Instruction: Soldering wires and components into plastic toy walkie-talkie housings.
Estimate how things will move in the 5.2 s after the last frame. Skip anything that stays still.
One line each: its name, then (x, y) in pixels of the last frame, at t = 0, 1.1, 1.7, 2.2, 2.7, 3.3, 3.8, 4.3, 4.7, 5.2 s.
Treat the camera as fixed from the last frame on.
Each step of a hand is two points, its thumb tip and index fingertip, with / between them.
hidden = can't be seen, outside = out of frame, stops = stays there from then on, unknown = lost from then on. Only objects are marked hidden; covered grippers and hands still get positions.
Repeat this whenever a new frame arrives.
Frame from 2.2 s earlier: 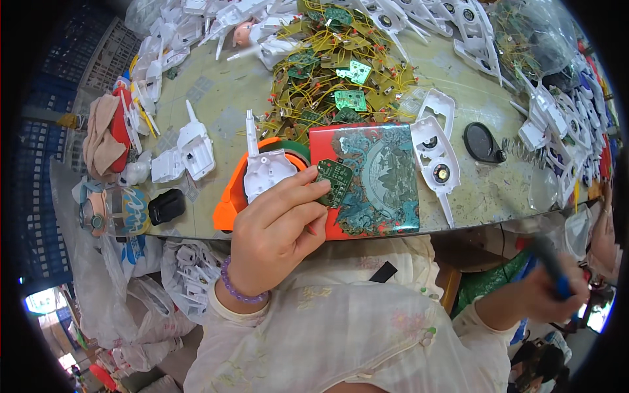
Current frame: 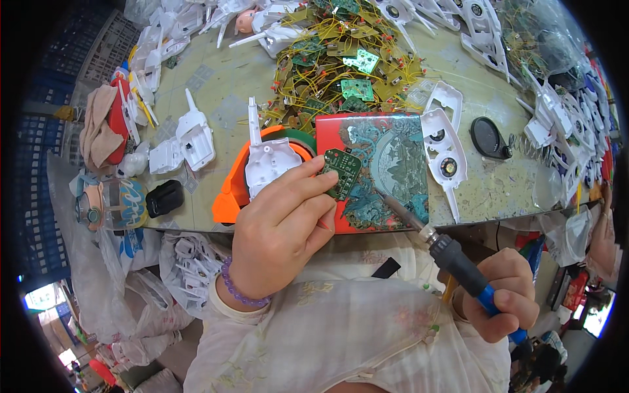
blue and black soldering iron: (460, 267) (487, 260) (480, 254) (465, 251) (453, 249) (444, 258) (447, 256) (452, 254) (545, 226) (601, 215)
right hand: (496, 339)/(498, 297) (523, 303)/(514, 270) (508, 311)/(503, 275) unknown

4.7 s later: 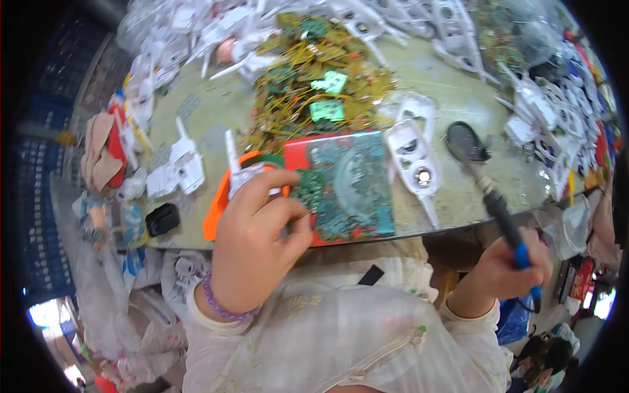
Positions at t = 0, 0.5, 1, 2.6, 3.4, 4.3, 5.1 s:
blue and black soldering iron: (503, 222) (584, 199) (528, 155) stops
green circuit board with yellow wires: (309, 190) (299, 189) (306, 188) (224, 203) hidden hidden hidden
white front housing with speaker: (414, 161) (414, 161) (414, 161) (348, 210) (339, 207) stops
left hand: (298, 220)/(294, 214) (292, 220)/(288, 214) (309, 211)/(295, 191) (228, 225)/(208, 184) (289, 211)/(286, 202) (304, 212)/(300, 202) (294, 215)/(290, 212)
right hand: (532, 277)/(531, 251) (600, 202)/(589, 199) (533, 168)/(532, 172) (294, 204)/(286, 192) (308, 218)/(308, 208) (354, 216)/(355, 189) (541, 153)/(545, 149)

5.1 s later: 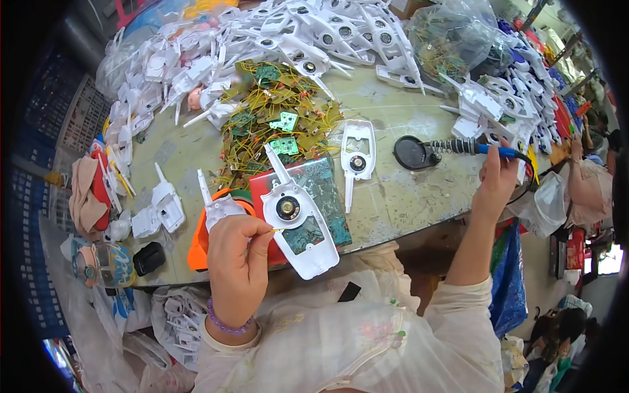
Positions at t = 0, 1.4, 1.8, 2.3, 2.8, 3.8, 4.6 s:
blue and black soldering iron: (477, 148) (384, 239) (376, 238) (377, 242) (375, 243) (403, 236) (410, 223)
left hand: (267, 235)/(263, 232) (282, 227)/(279, 225) (283, 227)/(280, 225) (283, 228)/(282, 226) (282, 227)/(281, 226) (284, 227)/(283, 225) (276, 263)/(274, 250)
right hand: (493, 146)/(498, 141) (433, 284)/(434, 243) (423, 283)/(428, 245) (420, 291)/(427, 250) (419, 293)/(425, 252) (452, 274)/(448, 244) (461, 254)/(454, 228)

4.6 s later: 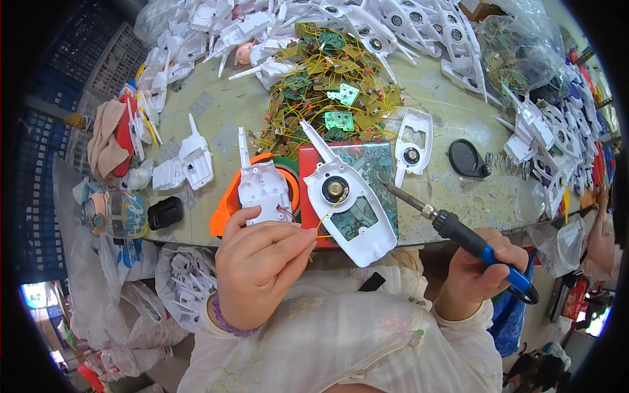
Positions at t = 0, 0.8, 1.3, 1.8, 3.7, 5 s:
blue and black soldering iron: (462, 236) (452, 234) (444, 227) (439, 231) (439, 234) (433, 222)
left hand: (309, 247)/(311, 234) (324, 206)/(321, 202) stops
right hand: (500, 280)/(498, 250) (490, 285)/(490, 251) (477, 279)/(485, 245) (476, 286)/(481, 250) (473, 297)/(479, 255) (466, 271)/(472, 243)

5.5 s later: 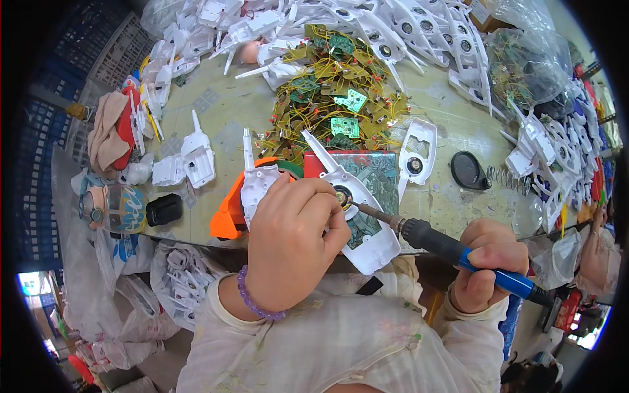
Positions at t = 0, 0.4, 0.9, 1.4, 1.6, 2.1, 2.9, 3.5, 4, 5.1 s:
blue and black soldering iron: (439, 245) (443, 242) (438, 245) (438, 247) (444, 248) (549, 237) (526, 190) stops
green circuit board with yellow wires: hidden hidden hidden hidden hidden hidden hidden (282, 249) (257, 187) hidden
white walkie-talkie back housing: (259, 185) (259, 185) (259, 185) (259, 185) (259, 185) (259, 185) (259, 185) (259, 185) (259, 185) (270, 196)
white front housing with speaker: (359, 216) (359, 216) (359, 216) (359, 216) (359, 216) (359, 216) (359, 216) (340, 212) (318, 192) (278, 198)
right hand: (464, 278)/(472, 255) (472, 281)/(477, 254) (466, 281)/(474, 255) (470, 299)/(475, 259) (474, 292)/(481, 259) (567, 270)/(562, 256) (476, 228)/(487, 219) (356, 252)/(380, 228) (341, 229)/(335, 213) (293, 266)/(265, 250)

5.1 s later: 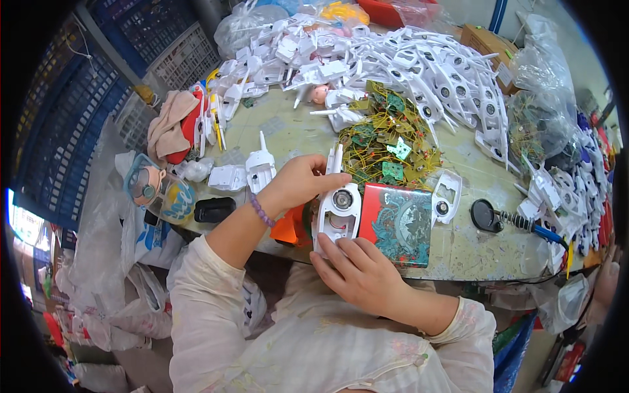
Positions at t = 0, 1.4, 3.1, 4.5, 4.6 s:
white front housing with speaker: hidden hidden (444, 87) (445, 219) (445, 218)
left hand: (344, 176)/(335, 181) (259, 146)/(254, 127) (327, 272)/(330, 263) (356, 129)/(353, 123) (353, 126)/(350, 120)
right hand: (337, 275)/(319, 255) (433, 271)/(436, 266) (441, 116)/(441, 108) (444, 238)/(451, 224) (444, 239)/(451, 225)

